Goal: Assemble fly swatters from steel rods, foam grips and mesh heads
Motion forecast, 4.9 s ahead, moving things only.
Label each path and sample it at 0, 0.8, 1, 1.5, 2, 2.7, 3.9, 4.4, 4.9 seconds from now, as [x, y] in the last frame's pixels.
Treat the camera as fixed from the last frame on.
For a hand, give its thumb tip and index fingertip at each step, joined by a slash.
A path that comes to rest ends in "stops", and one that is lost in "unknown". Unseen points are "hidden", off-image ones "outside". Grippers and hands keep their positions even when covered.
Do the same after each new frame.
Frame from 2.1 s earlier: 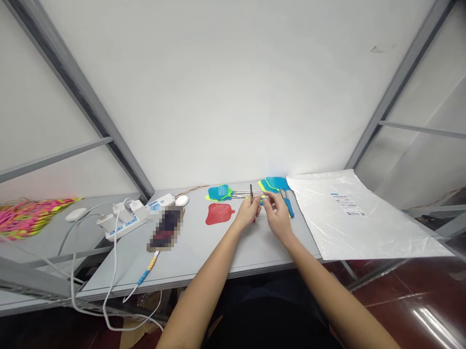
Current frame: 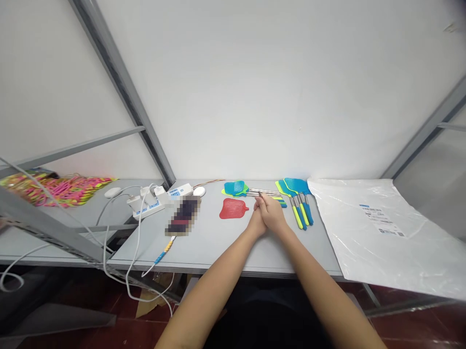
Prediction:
steel telescopic rod with red grip: [261, 201] [259, 204] [255, 204] [252, 205] [251, 211] [252, 213] [252, 205] [259, 217] [274, 231]
left hand: [273, 203]/[272, 199] [253, 193]/[260, 203] [246, 190]/[255, 198] [242, 187]/[248, 196] [240, 186]/[246, 196] [244, 185]/[249, 197] [246, 186]/[252, 196] [238, 194]/[243, 194] [247, 222]/[248, 215]
right hand: [257, 196]/[257, 206] [260, 211]/[259, 198] [259, 212]/[257, 208] [254, 212]/[254, 218] [252, 214]/[252, 219] [253, 210]/[251, 221] [252, 206]/[249, 207] [260, 216]/[258, 226] [275, 233]/[275, 237]

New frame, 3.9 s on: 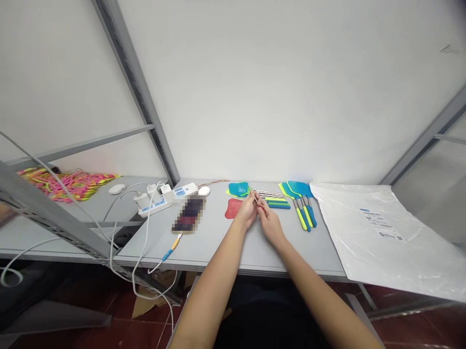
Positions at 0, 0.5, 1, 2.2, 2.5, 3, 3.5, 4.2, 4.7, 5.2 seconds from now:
steel telescopic rod with red grip: [259, 206] [266, 217] [280, 232] [273, 224] stops
left hand: [254, 187]/[259, 196] [245, 194]/[249, 195] [253, 222]/[254, 215] [245, 219]/[248, 209] [250, 223]/[250, 208] stops
right hand: [259, 206]/[255, 207] [267, 216]/[265, 226] [281, 233]/[280, 237] [279, 228]/[273, 225] [278, 225]/[278, 214] [278, 229]/[281, 218] [278, 230]/[281, 220] [278, 230]/[281, 220] [275, 228]/[274, 219] [274, 227]/[272, 220]

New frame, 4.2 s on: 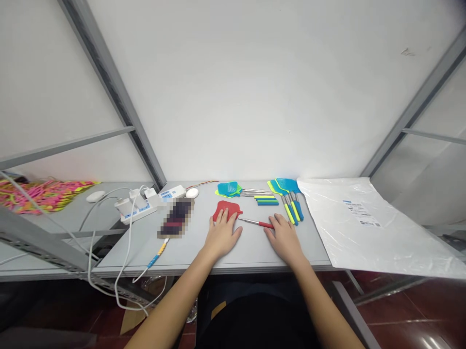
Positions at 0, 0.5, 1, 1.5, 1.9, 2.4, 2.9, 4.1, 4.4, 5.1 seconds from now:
steel telescopic rod with red grip: [260, 224] [260, 224] [261, 222] [271, 214] [271, 213] [269, 195] [272, 194] [271, 201] stops
red mesh swatter head: [226, 211] [226, 211] [226, 211] [232, 208] [232, 214] [232, 215] [236, 210] stops
left hand: [241, 227]/[236, 213] [241, 227]/[236, 214] [241, 225]/[238, 211] [239, 203]/[246, 203] [243, 216]/[241, 206] [243, 204]/[235, 203] [246, 199]/[244, 204] [250, 207]/[249, 209] [252, 208]/[249, 211] [257, 215]/[254, 204]
right hand: [267, 227]/[270, 217] [264, 226]/[263, 217] [263, 225]/[261, 218] [275, 216]/[272, 216] [276, 215]/[271, 214] [269, 198]/[265, 198] [275, 198]/[264, 194] [270, 204]/[261, 201] stops

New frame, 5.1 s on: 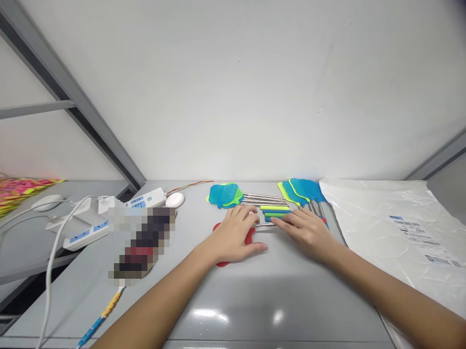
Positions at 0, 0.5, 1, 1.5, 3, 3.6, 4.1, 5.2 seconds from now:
red mesh swatter head: [233, 241] [235, 242] [242, 248] [231, 249] [230, 247] [230, 249] [230, 250] [240, 211]
left hand: [267, 249]/[261, 226] [254, 243]/[239, 227] [258, 227]/[245, 225] [245, 216]/[237, 233] [245, 217]/[235, 232] [246, 219]/[237, 235] [246, 220]/[236, 235] [241, 229]/[245, 223]

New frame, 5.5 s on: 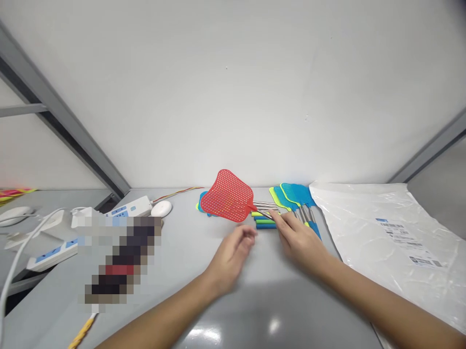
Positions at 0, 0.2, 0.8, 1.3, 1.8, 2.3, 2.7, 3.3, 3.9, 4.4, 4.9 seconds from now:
steel telescopic rod with red grip: [285, 228] [279, 232] [257, 243] [255, 248] [256, 250] [246, 248] [248, 246] [246, 242] [241, 240] [249, 247] [261, 259]
red mesh swatter head: [228, 197] [216, 204] [204, 193] [209, 196] [220, 198] [217, 201] [223, 197] [218, 196] [201, 187] [212, 187] [235, 195]
left hand: [251, 240]/[259, 241] [228, 216]/[243, 215] [216, 198]/[237, 204] [221, 205]/[239, 217] [237, 213]/[246, 224] [232, 210]/[242, 224] [236, 213]/[251, 229] [234, 211]/[241, 224] [221, 199]/[226, 212] [235, 213]/[247, 224] [256, 231]/[275, 246]
right hand: [282, 228]/[268, 210] [278, 235]/[263, 220] [264, 244]/[256, 253] [259, 250]/[251, 255] [258, 262]/[250, 255] [253, 269]/[249, 256] [254, 267]/[250, 254] [255, 264]/[249, 250] [253, 261]/[246, 245] [258, 269]/[251, 258] [259, 260]/[255, 267]

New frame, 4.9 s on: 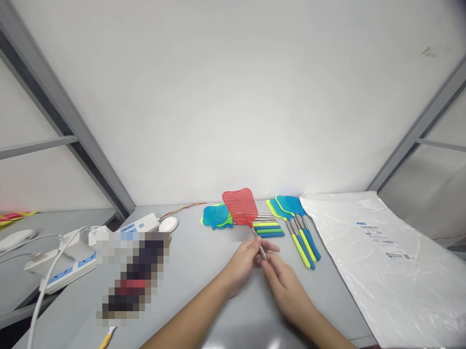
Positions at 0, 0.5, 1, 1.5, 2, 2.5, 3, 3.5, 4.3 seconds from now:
steel telescopic rod with red grip: [266, 261] [270, 270] [264, 271] [267, 270] [268, 272] [269, 261] [273, 254] [274, 255] [266, 261]
red mesh swatter head: [240, 207] [239, 209] [216, 205] [225, 200] [224, 199] [222, 195] [210, 194] [211, 199] [170, 187]
left hand: [261, 236]/[277, 249] [258, 236]/[266, 251] [233, 217]/[241, 225] [247, 227]/[259, 233] [236, 218]/[243, 220] [242, 220]/[250, 222] [234, 217]/[240, 215] [223, 210]/[230, 212] [203, 205]/[210, 210]
right hand: [264, 262]/[261, 270] [262, 256]/[264, 269] [259, 268]/[268, 284] [260, 268]/[271, 282] [262, 271]/[271, 285] [265, 260]/[267, 275] [269, 255]/[268, 261] [272, 259]/[272, 265] [275, 272]/[283, 285]

